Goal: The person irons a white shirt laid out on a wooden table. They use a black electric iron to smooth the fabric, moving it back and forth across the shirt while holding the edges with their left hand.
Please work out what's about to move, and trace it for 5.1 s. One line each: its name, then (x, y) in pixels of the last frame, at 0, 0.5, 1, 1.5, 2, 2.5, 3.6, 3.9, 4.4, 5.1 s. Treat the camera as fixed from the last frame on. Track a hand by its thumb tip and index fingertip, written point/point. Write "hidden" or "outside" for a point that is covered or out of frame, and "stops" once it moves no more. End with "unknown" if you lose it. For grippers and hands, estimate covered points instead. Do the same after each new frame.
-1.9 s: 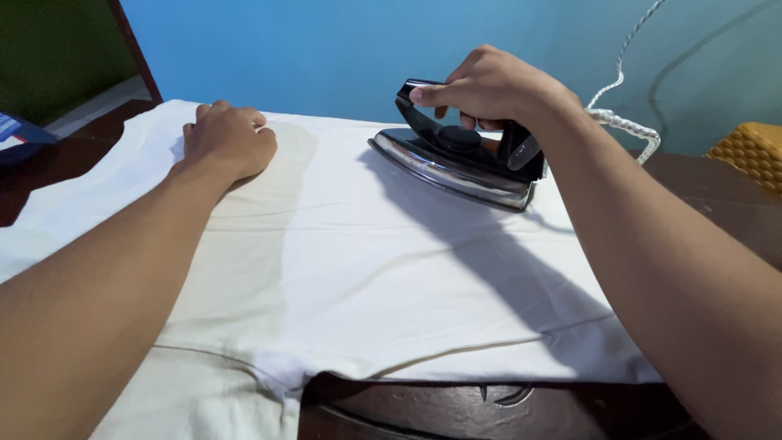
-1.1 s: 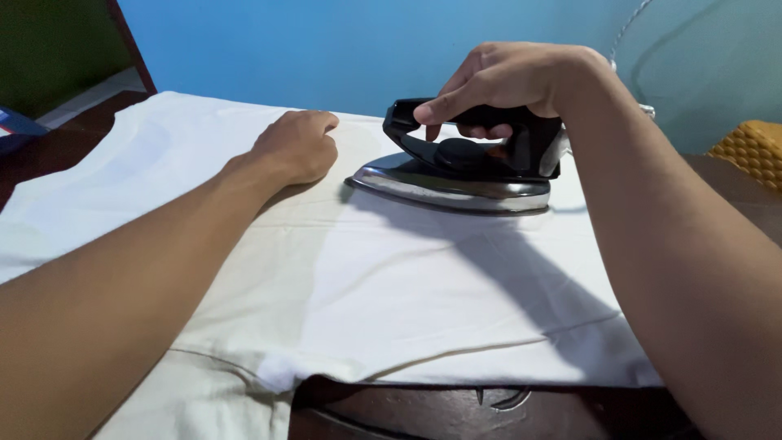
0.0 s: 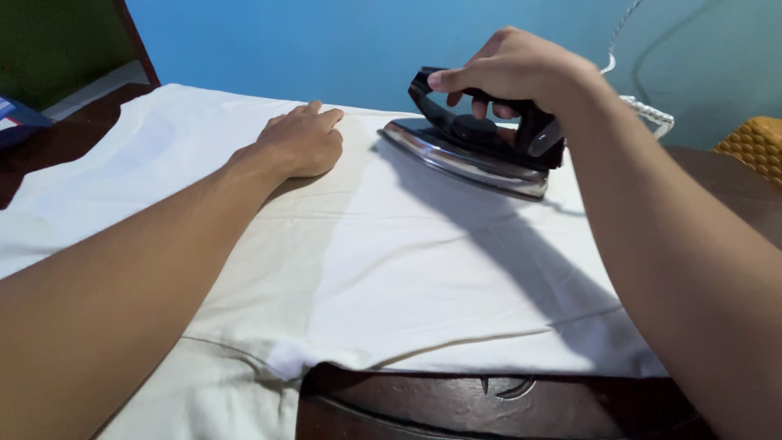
black electric iron: (474, 141) (468, 139) (483, 152) (479, 139) (479, 154) (487, 137) (499, 145) (517, 135) (527, 153) (504, 133)
left hand: (329, 132)/(335, 110) (330, 122)/(326, 111) (351, 124)/(366, 115) (349, 129)/(364, 124) (344, 127)/(359, 119) (352, 133)/(368, 121) (374, 133)/(377, 115) (392, 135)/(402, 116) (397, 136)/(384, 117) (394, 136)/(397, 135)
right hand: (433, 85)/(459, 102) (427, 83)/(458, 104) (445, 114)/(464, 120) (436, 79)/(468, 102) (446, 117)/(461, 125) (444, 77)/(477, 100) (461, 96)/(482, 111) (476, 74)/(505, 100) (481, 93)/(517, 126) (462, 74)/(498, 103)

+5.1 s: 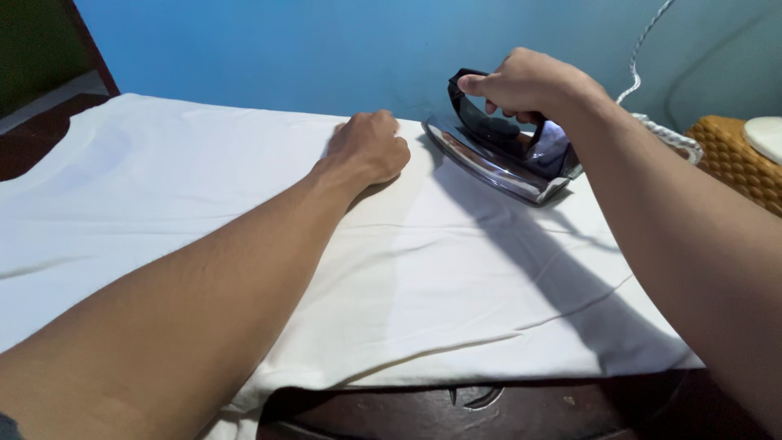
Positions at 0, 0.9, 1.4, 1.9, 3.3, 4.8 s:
black electric iron: (503, 144) (549, 166) (570, 159) (617, 188) (638, 183) (607, 171)
left hand: (392, 146)/(394, 145) (397, 143)/(398, 137) (400, 147)/(396, 149) (398, 146)/(396, 138) (402, 147)/(398, 141) (410, 151)/(404, 151)
right hand: (462, 85)/(498, 114) (510, 108)/(554, 140) (530, 99)/(571, 132) (573, 120)/(618, 159) (595, 114)/(647, 154) (558, 108)/(616, 134)

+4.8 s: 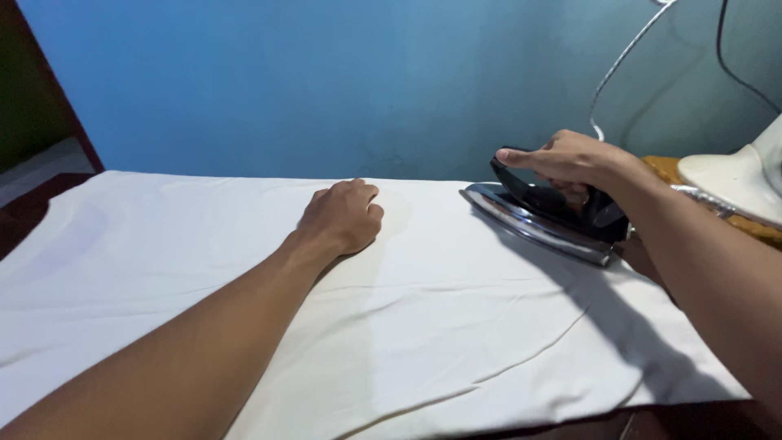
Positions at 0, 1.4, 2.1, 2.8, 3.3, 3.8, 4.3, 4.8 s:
black electric iron: (550, 213) (214, 266) (198, 258) (201, 255) (203, 289) (192, 271) (210, 265) (190, 253)
left hand: (370, 207)/(366, 206) (71, 302)/(99, 256) (61, 259)/(91, 231) (74, 252)/(91, 232) (59, 237)/(62, 247) (78, 245)/(89, 235) (66, 245)/(83, 233) (71, 248)/(89, 231)
right hand: (500, 159)/(553, 180) (111, 226)/(203, 230) (93, 204)/(194, 220) (93, 199)/(193, 218) (84, 237)/(201, 246) (78, 223)/(185, 233) (104, 207)/(203, 222) (72, 200)/(176, 221)

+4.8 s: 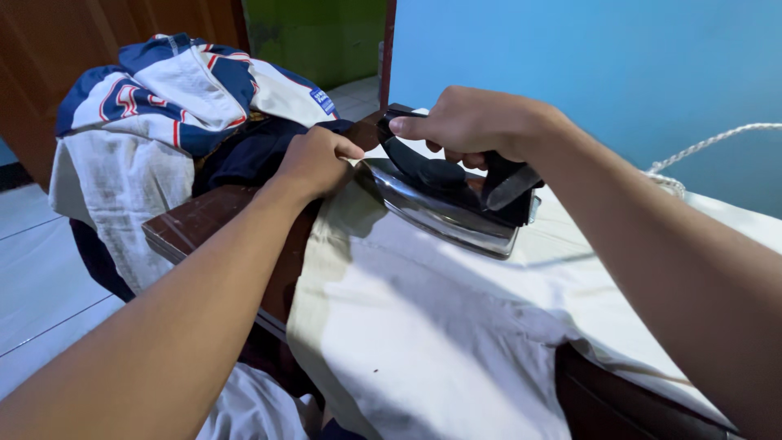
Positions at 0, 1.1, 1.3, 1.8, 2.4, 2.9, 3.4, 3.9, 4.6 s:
black electric iron: (447, 191) (505, 217) (493, 218) (533, 235) (594, 242) (530, 214) (594, 246) (635, 248) (695, 248)
left hand: (348, 162)/(359, 153) (401, 165)/(423, 148) (411, 163)/(412, 150) (422, 158)/(427, 142) (427, 132)/(426, 139) (441, 144)/(444, 145) (436, 157)/(449, 150) (498, 145)/(494, 146) (697, 374)/(690, 361)
right hand: (392, 123)/(444, 161) (447, 147)/(515, 183) (438, 151)/(505, 183) (474, 166)/(541, 207) (540, 176)/(616, 217) (475, 154)/(531, 190) (540, 183)/(596, 227) (589, 186)/(643, 225) (667, 199)/(687, 216)

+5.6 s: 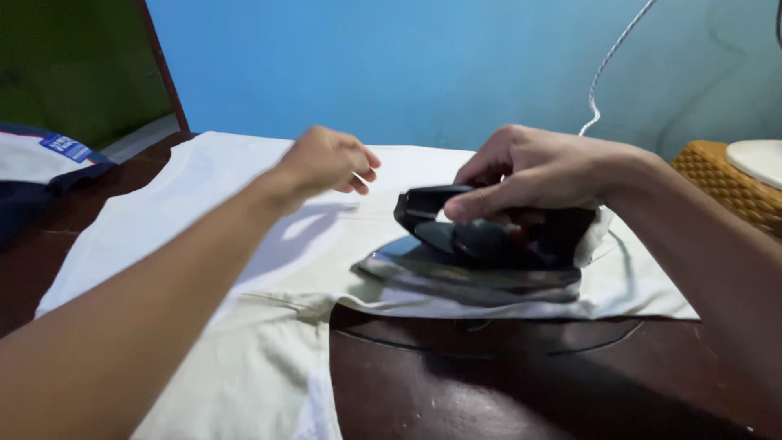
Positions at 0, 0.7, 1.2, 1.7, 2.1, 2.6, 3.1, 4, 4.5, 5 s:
black electric iron: (479, 251) (445, 242) (534, 241) (573, 237) (482, 215) (509, 202) (569, 211) (625, 275) (567, 241) (440, 199)
left hand: (364, 161)/(377, 166) (374, 186)/(372, 178) (360, 189)/(358, 173) (351, 191)/(349, 176) (341, 185)/(349, 169) (335, 190)/(339, 171) (383, 197)/(382, 185) (402, 198)/(411, 194) (366, 182)/(369, 170) (324, 180)/(324, 166)
right hand: (445, 220)/(481, 230) (412, 211)/(441, 220) (506, 206)/(539, 213) (554, 196)/(566, 201) (441, 175)/(486, 190) (475, 153)/(500, 168) (543, 160)/(563, 179) (616, 236)/(635, 244) (543, 201)/(566, 207) (406, 153)/(443, 172)

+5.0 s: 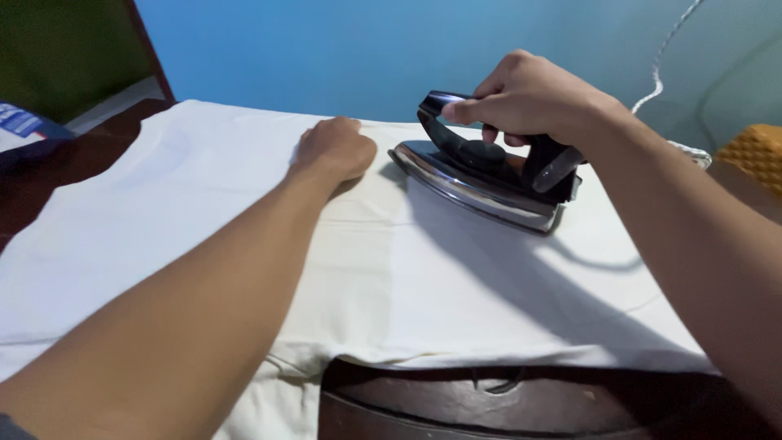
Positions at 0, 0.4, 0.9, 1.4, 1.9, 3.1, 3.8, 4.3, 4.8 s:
black electric iron: (484, 169) (486, 158) (526, 191) (443, 171) (488, 154) (497, 160) (638, 176) (629, 183) (635, 165)
left hand: (357, 143)/(356, 129) (371, 144)/(362, 130) (365, 142)/(362, 131) (325, 143)/(324, 124) (327, 144)/(336, 123) (380, 146)/(367, 126) (381, 149)/(366, 127) (424, 154)/(413, 132) (447, 165)/(439, 143)
right hand: (451, 116)/(488, 139) (448, 104)/(485, 122) (496, 149)/(522, 152) (403, 119)/(441, 132) (450, 97)/(491, 122) (462, 106)/(496, 122) (611, 122)/(648, 146) (596, 131)/(644, 154) (601, 108)/(631, 132)

